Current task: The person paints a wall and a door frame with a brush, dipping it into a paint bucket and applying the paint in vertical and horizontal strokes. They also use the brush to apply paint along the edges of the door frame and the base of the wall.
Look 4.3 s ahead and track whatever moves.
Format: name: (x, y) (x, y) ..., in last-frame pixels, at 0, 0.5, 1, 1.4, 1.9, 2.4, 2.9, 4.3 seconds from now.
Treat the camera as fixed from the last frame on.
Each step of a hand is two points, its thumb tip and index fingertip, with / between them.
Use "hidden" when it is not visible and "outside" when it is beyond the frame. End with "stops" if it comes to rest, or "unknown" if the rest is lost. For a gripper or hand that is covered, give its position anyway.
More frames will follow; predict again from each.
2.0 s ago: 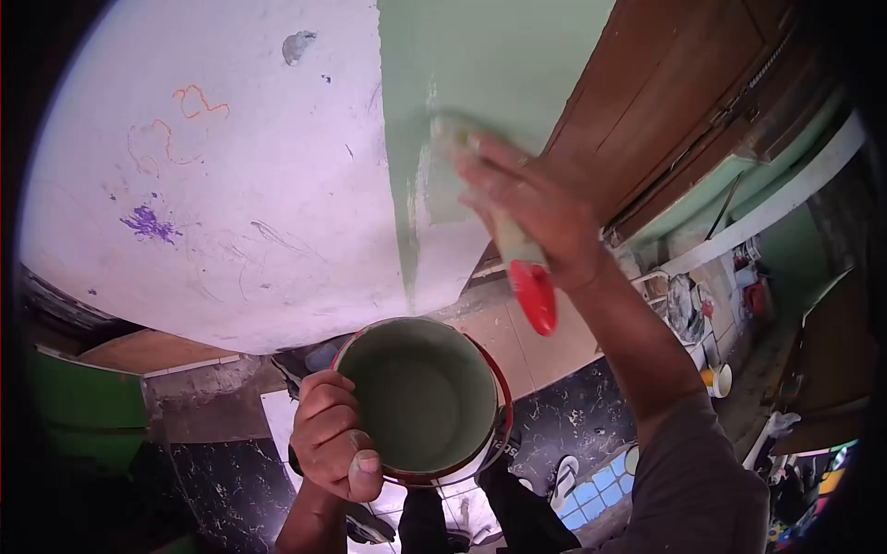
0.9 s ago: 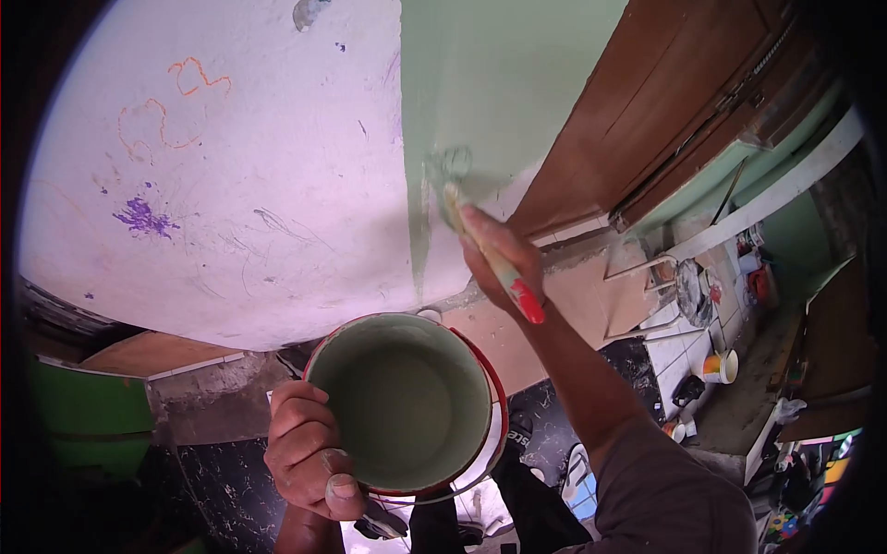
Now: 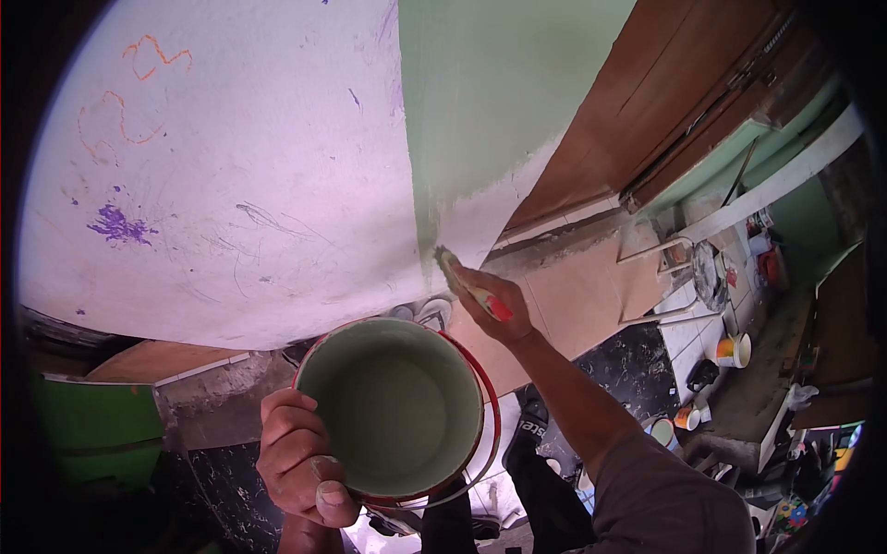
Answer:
wide paintbrush with red-tipped handle: (470, 284) (495, 190) outside (541, 186) (598, 198) (514, 257) (546, 232) (528, 253)
red-rimmed bucket of green paint: (391, 410) (390, 392) (421, 458) (439, 430) (474, 392) (493, 355) (493, 348) (508, 354)
left hand: (343, 480)/(337, 475) (333, 478)/(328, 467) outside/(325, 528) outside/(351, 516) (441, 471)/(411, 465) (480, 411)/(443, 422) (478, 399)/(442, 411) (495, 410)/(456, 418)
right hand: (458, 285)/(454, 258) (473, 196)/(470, 154) unknown

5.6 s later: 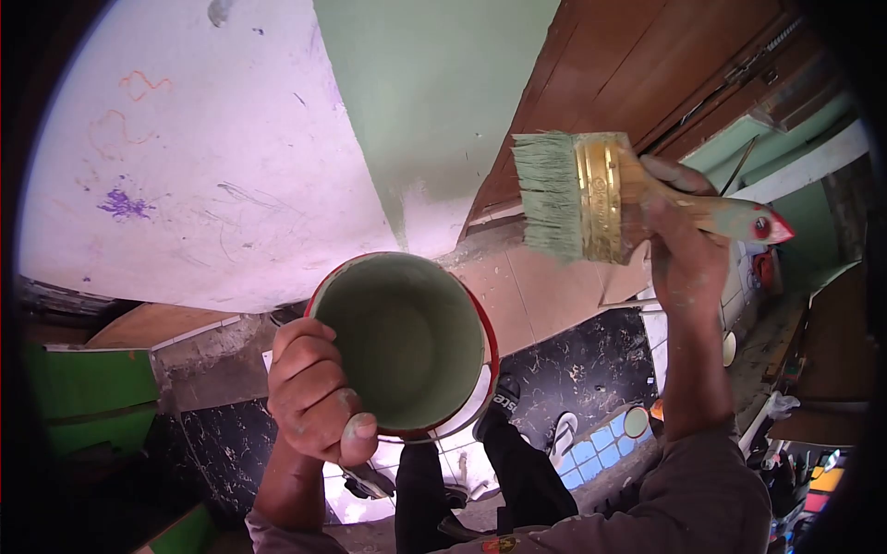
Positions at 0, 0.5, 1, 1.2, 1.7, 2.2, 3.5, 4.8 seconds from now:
wide paintbrush with red-tipped handle: (640, 201) (446, 335) (442, 367) (486, 322) (506, 229) (460, 247) (436, 251) (432, 282)
red-rimmed bucket of green paint: (401, 343) (402, 351) (422, 338) (420, 321) (415, 300) (405, 319) (388, 325) (380, 339)
left hand: (382, 407)/(348, 409) (419, 439)/(370, 431) (424, 398)/(393, 394) (414, 363)/(387, 364) (408, 327)/(390, 333) (394, 345)/(381, 351) (377, 351)/(364, 360) (371, 361)/(359, 370)
right hand: (644, 198)/(644, 160) (417, 368)/(405, 328) (429, 360)/(406, 329) (461, 331)/(458, 292) (504, 244)/(510, 217) (454, 250)/(439, 241) (421, 244)/(410, 227) (428, 286)/(422, 272)

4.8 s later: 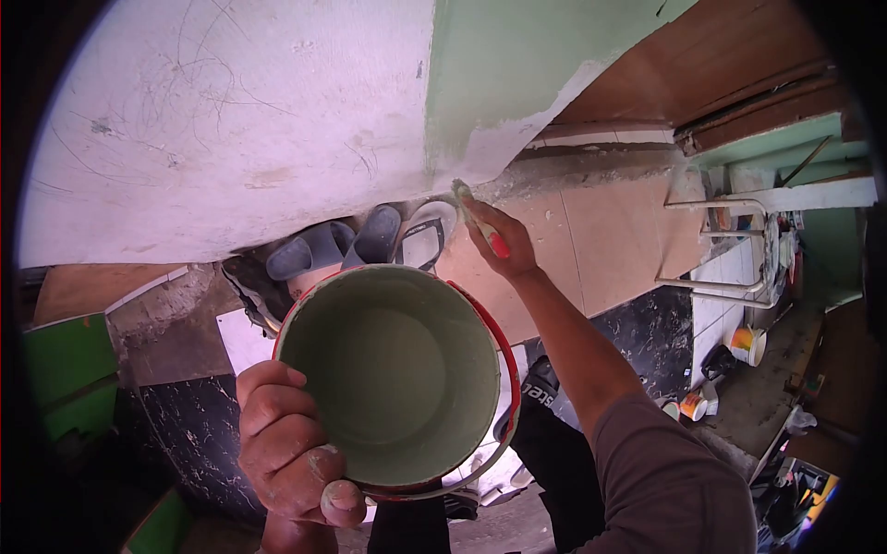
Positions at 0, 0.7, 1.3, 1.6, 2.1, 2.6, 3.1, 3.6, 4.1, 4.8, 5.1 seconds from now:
wide paintbrush with red-tipped handle: (480, 220) (560, 238) (606, 153) (502, 194) (592, 143) (682, 154) (621, 158) (545, 183) (581, 147) (493, 216) (491, 218)
red-rimmed bucket of green paint: (391, 378) (554, 446) (383, 298) (419, 272) (435, 255) (471, 258) (473, 268) (447, 270) (391, 264) (320, 294) (328, 286)
right hand: (471, 226)/(464, 201) (571, 232)/(564, 222) (624, 158)/(620, 137) (509, 189)/(511, 182) (575, 141)/(601, 113) (657, 105)/(702, 81) (599, 134)/(626, 106) (534, 174)/(549, 160) (587, 149)/(598, 136) (494, 211)/(504, 208) (497, 211)/(491, 210)

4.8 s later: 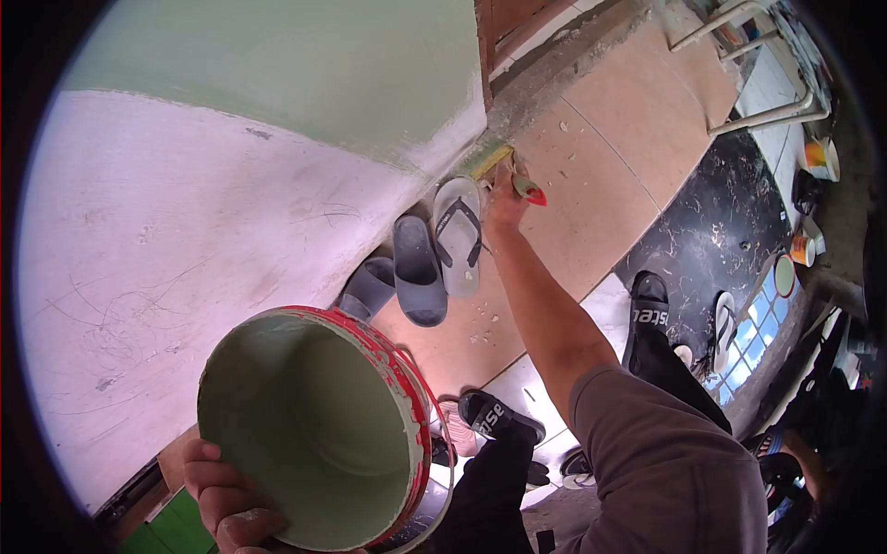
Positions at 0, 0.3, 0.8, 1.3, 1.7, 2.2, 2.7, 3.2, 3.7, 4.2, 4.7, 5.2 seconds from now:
wide paintbrush with red-tipped handle: (503, 169) (503, 171) (481, 229) (505, 204) (480, 178) (463, 178) (462, 171) (578, 191) (441, 435) (442, 440) (533, 193) (478, 173)
red-rimmed bucket of green paint: (313, 428) (318, 415) (302, 405) (323, 424) (322, 424) (313, 413) (317, 413) (334, 448) (414, 461) (397, 413) (381, 315) (385, 333)
white flip-flop with black straps: (459, 235) (459, 235) (459, 275) (493, 301) stops
left hand: outside/(273, 518) (250, 538)/(282, 502) (237, 520)/(265, 495) (256, 529)/(286, 512) (265, 529)/(294, 496) (258, 507)/(288, 482) (263, 506)/(284, 493) (331, 528)/(321, 518) (456, 534)/(414, 532) (418, 492)/(373, 493) (353, 400)/(340, 406) (350, 396)/(346, 410)
right hand: (500, 164)/(509, 153) (505, 161)/(498, 162) (468, 223)/(474, 229) (509, 194)/(507, 187) (480, 176)/(486, 164) (461, 167)/(464, 161) (472, 158)/(465, 151) (644, 145)/(571, 99) (423, 465)/(388, 407) (438, 442)/(374, 389) (577, 178)/(528, 153) (489, 169)/(488, 158)

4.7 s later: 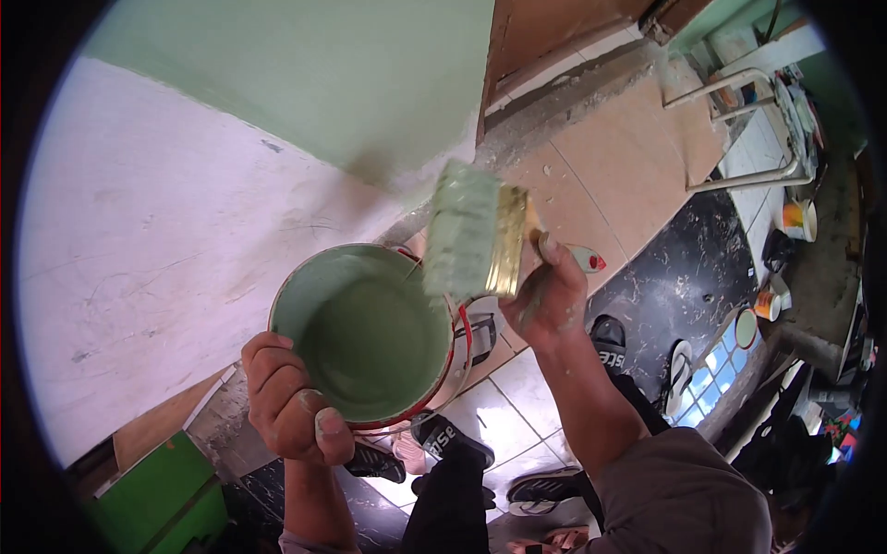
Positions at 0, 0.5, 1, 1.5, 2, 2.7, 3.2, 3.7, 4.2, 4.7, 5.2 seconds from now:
wide paintbrush with red-tipped handle: (510, 241) (459, 206) (462, 181) (462, 228) (442, 220) (440, 219) (437, 220) (436, 220) (433, 220) (437, 223) (450, 235)
red-rimmed bucket of green paint: (363, 335) (359, 350) (352, 362) (343, 382) (353, 382) (355, 386) (356, 388) (355, 388) (351, 389) (349, 392) (348, 398)
left hand: (334, 408)/(316, 411) (324, 403)/(316, 415) (326, 415)/(318, 423) (318, 439)/(315, 442) (335, 437)/(328, 447) (337, 438)/(334, 446) (336, 440)/(334, 449) (337, 443)/(334, 448) (333, 449)/(328, 452) (329, 454)/(326, 456) (330, 459)/(328, 462)
right hand: (551, 234)/(511, 203) (470, 205)/(470, 194) (481, 190)/(482, 160) (455, 236)/(447, 207) (449, 229)/(424, 221) (441, 219)/(408, 210) (432, 223)/(400, 207) (428, 223)/(391, 207) (420, 221)/(381, 205) (410, 215)/(369, 198) (444, 243)/(426, 229)

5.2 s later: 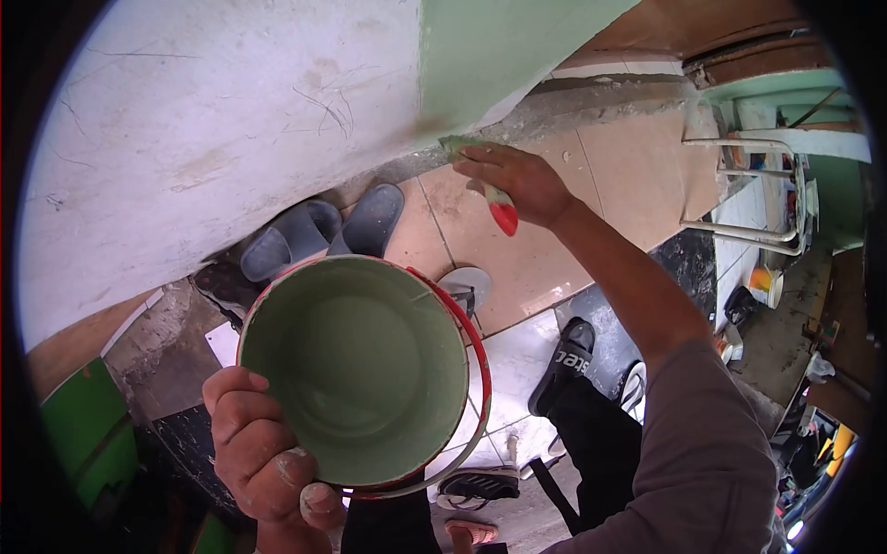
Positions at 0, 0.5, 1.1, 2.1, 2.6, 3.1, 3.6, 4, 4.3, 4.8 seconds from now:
wide paintbrush with red-tipped handle: (485, 180) (514, 138) (698, 136) (504, 162) (503, 163) (502, 164) (474, 161) (475, 162) (450, 174) (507, 159)
red-rimmed bucket of green paint: (355, 373) (345, 391) (358, 407) (389, 285) (395, 282) (413, 275) (402, 286) (429, 283) (449, 282) (442, 274)
left hand: (336, 492)/(300, 472) (327, 519)/(294, 490) (335, 552)/(297, 516) (328, 385)/(312, 387) (339, 375)/(319, 382) (376, 375)/(335, 378) (357, 383)/(327, 387) (407, 385)/(357, 390) (442, 390)/(378, 399) (422, 380)/(365, 395)
right hand: (474, 188)/(459, 165) (491, 139)/(469, 102) (654, 119)/(679, 71) (505, 152)/(510, 146) (504, 153)/(508, 146) (504, 157)/(507, 153) (473, 155)/(476, 150) (474, 158)/(475, 152) (449, 169)/(447, 163) (507, 152)/(511, 144)

